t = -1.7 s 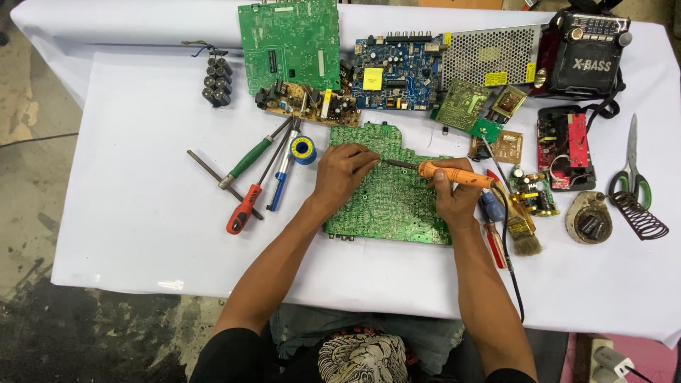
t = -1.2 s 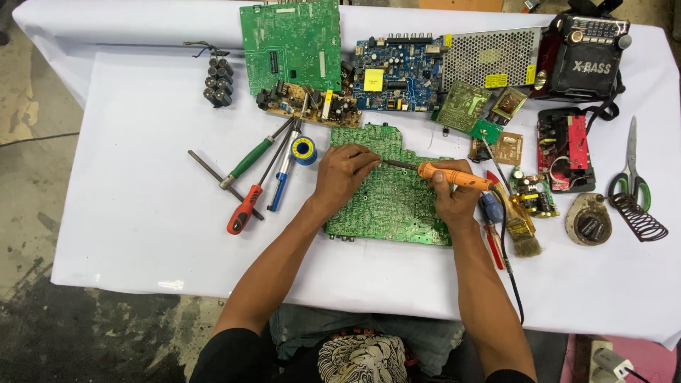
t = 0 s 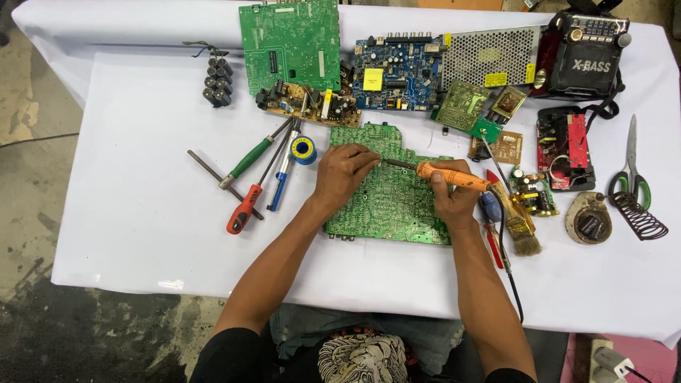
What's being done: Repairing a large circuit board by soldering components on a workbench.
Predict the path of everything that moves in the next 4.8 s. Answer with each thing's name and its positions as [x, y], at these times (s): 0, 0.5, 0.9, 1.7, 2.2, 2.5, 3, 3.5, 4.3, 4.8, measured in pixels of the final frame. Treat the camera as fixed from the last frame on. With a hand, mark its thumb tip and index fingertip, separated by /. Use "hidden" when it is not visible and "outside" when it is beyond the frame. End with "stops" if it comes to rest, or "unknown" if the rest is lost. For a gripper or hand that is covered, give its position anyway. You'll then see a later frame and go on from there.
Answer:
orange-handled soldering iron: [435, 172] [437, 175] [435, 173] [436, 174] [436, 175] [434, 174] [435, 175] [434, 173] [432, 179] [421, 195]
right hand: [434, 171]/[432, 165] [437, 173]/[433, 166] [434, 172]/[431, 166] [436, 172]/[433, 165] [435, 173]/[432, 167] [433, 173]/[430, 166] [434, 173]/[430, 166] [433, 171]/[431, 166] [430, 173]/[429, 168] [417, 198]/[414, 187]

